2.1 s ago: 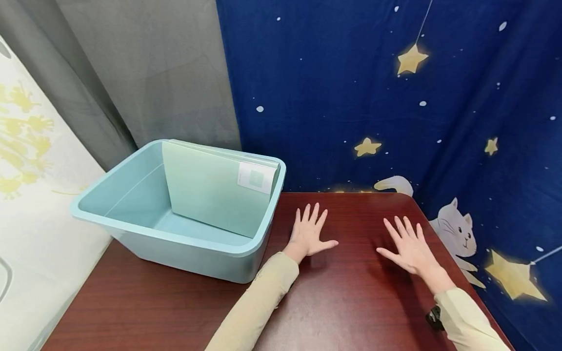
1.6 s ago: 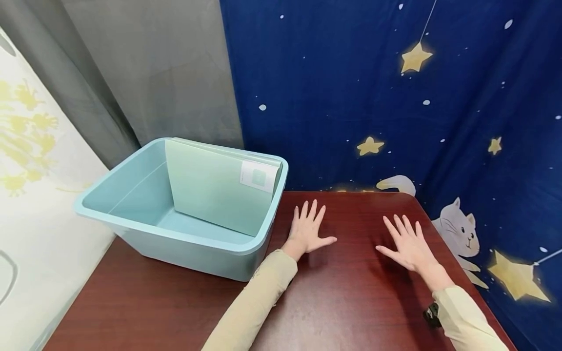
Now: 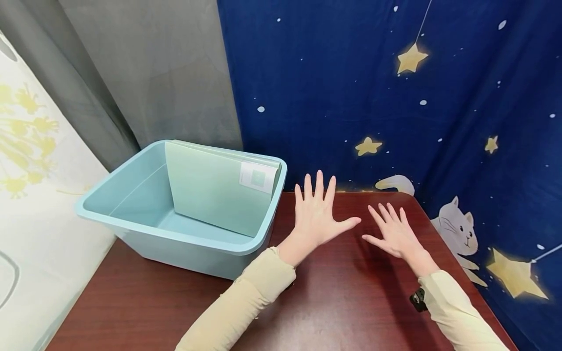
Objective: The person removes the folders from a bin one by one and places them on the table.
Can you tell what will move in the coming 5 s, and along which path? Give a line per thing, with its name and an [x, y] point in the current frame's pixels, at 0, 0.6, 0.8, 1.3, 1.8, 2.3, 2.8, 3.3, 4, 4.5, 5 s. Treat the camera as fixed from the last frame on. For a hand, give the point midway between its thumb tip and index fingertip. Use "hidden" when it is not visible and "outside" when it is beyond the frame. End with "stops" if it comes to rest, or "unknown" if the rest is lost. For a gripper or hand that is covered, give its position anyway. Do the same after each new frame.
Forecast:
right hand: [363, 222] [358, 220] [356, 219] [352, 216] [351, 216] unknown

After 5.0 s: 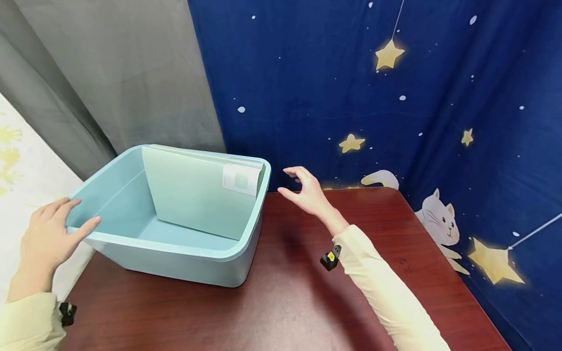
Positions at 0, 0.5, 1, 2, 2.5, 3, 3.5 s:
pale green folder with white label: [201, 193] [201, 193] [201, 193] [199, 194] [189, 198] [197, 182] [200, 166]
right hand: [276, 180] [262, 176] [251, 175] [237, 182] [230, 179] [233, 163] [241, 152]

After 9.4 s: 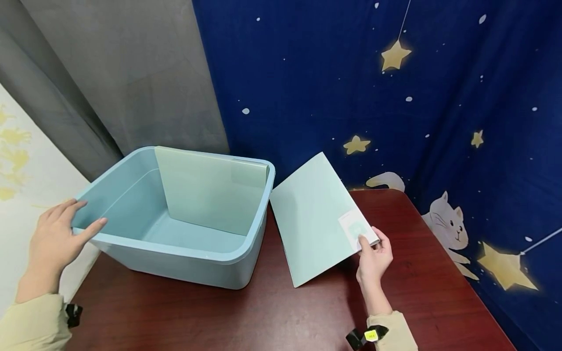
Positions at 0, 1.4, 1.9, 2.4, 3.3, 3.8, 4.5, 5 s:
pale green folder with white label: [317, 218] [312, 231] [312, 233] [311, 234] [310, 241] stops
right hand: [362, 232] [353, 242] [353, 248] [353, 249] [349, 243] [342, 228] [332, 205] [316, 190]

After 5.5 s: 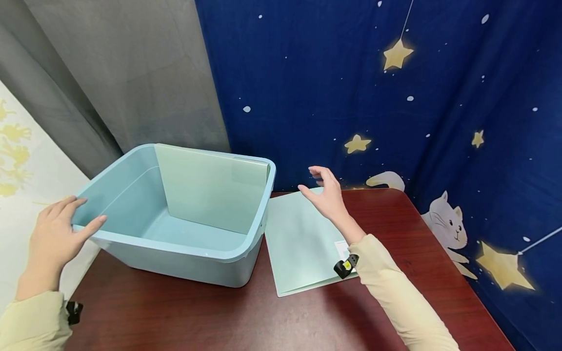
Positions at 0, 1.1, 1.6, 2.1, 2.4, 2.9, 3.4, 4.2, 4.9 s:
plain pale green folder: [211, 190] [211, 190] [211, 190] [211, 190] [211, 190] [212, 189] [210, 190] [212, 182] [215, 170]
right hand: [299, 177] [273, 163] [263, 164] [256, 163] [256, 162] [250, 165] [246, 168] [249, 159] [254, 146]

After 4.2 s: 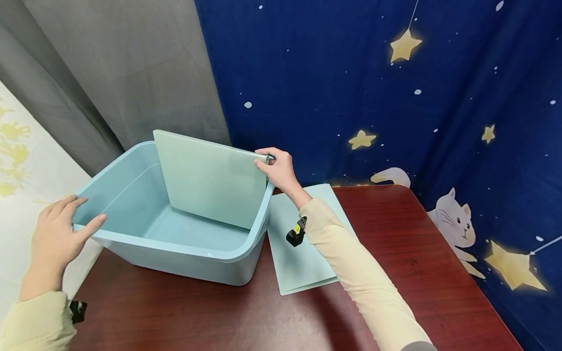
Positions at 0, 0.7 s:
plain pale green folder: [212, 180] [215, 169]
right hand: [250, 156] [255, 143]

